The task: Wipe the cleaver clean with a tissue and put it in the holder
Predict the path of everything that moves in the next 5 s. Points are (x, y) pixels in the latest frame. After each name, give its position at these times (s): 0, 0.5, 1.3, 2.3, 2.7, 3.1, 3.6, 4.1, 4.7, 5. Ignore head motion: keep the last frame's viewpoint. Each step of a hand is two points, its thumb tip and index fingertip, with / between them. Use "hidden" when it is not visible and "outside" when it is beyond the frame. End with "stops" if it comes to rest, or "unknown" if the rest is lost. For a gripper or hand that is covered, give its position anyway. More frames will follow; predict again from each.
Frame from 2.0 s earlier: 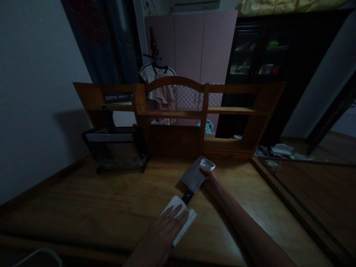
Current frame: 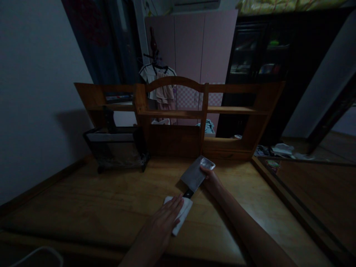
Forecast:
white tissue: (178, 213) (180, 203) (174, 214) (182, 206) (169, 220) (181, 206) (182, 204) (168, 225) (185, 203) (175, 215)
left hand: (174, 218)/(185, 202) (180, 211)/(186, 193) (169, 221)/(181, 203) (180, 211)/(189, 195) (165, 226)/(177, 208) (179, 212)/(190, 196) (181, 212)/(193, 196) (163, 233)/(176, 215) (182, 211)/(195, 195) (168, 223)/(183, 206)

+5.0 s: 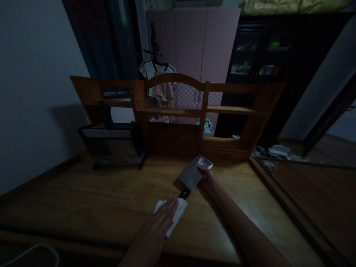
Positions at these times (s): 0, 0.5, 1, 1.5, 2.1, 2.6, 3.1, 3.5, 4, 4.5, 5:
steel cleaver with black handle: (190, 179) (191, 179) (191, 180) (194, 177) (173, 158) (174, 168) (179, 165) (179, 170) (179, 174) stops
white tissue: (171, 214) (162, 224) (179, 205) (186, 208) (177, 207) (179, 201) (172, 184) (163, 183) (166, 201) (160, 194) hidden
left hand: (164, 221)/(179, 205) (155, 234)/(170, 214) (179, 212)/(189, 195) (194, 202)/(192, 177) (176, 154)/(177, 157) (172, 160)/(175, 161) (177, 163)/(179, 167) (178, 164)/(180, 166) (178, 163)/(180, 165) (179, 164)/(180, 166) (175, 159)/(186, 165)
right hand: (198, 166)/(198, 165) (198, 167)/(197, 165) (198, 166)/(197, 166) (203, 160)/(197, 163) (183, 152)/(184, 142) (190, 201)/(191, 200) (178, 177)/(179, 173) (170, 200)/(166, 177) (177, 218)/(166, 194) (173, 210)/(163, 187) unknown

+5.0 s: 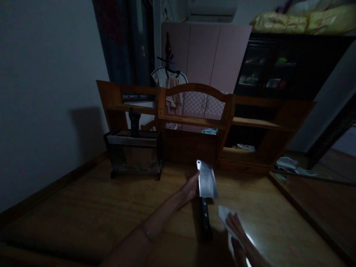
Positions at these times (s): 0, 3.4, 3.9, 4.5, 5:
steel cleaver with black handle: (206, 190) (210, 204) (210, 205) (209, 194) (207, 200)
white tissue: hidden (213, 210) (212, 211) (209, 208) (216, 189)
left hand: (200, 171)/(211, 179) (208, 200)/(212, 191) (205, 200)/(210, 192) (207, 179)/(213, 188) (204, 173)/(217, 182)

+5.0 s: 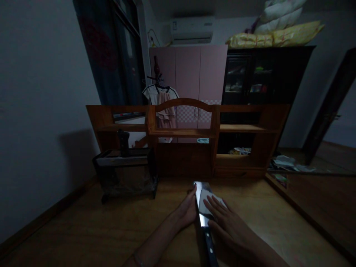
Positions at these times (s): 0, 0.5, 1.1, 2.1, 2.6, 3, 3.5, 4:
white tissue: (210, 202) (200, 188) (204, 186) (202, 184) (202, 186) (201, 186) (200, 187) (206, 188)
right hand: (213, 225)/(206, 202) (196, 203)/(191, 187) (199, 195)/(197, 182) (196, 194)/(193, 182) (198, 193)/(194, 184) (197, 195)/(194, 184) (198, 194)/(192, 187) (207, 193)/(201, 187)

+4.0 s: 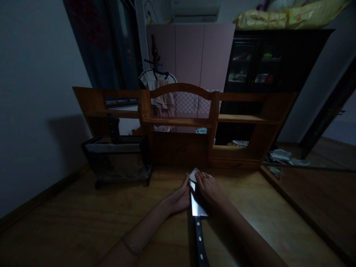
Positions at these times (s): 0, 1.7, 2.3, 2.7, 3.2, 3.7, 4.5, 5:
right hand: (200, 182)/(195, 176) (201, 179)/(198, 181) (192, 184)/(187, 175) (198, 180)/(194, 180) (192, 185)/(189, 174) (192, 185)/(187, 177) (192, 182)/(186, 172) (195, 181)/(191, 170)

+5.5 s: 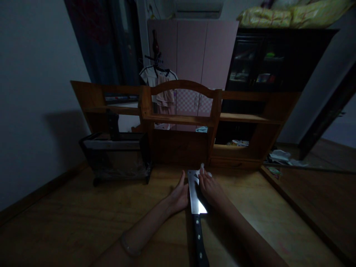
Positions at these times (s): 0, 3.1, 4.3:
left hand: (186, 172)/(203, 181) (186, 172)/(203, 178) (201, 192)/(204, 192)
right hand: (201, 181)/(198, 175) (198, 189)/(195, 183) (207, 177)/(205, 178)

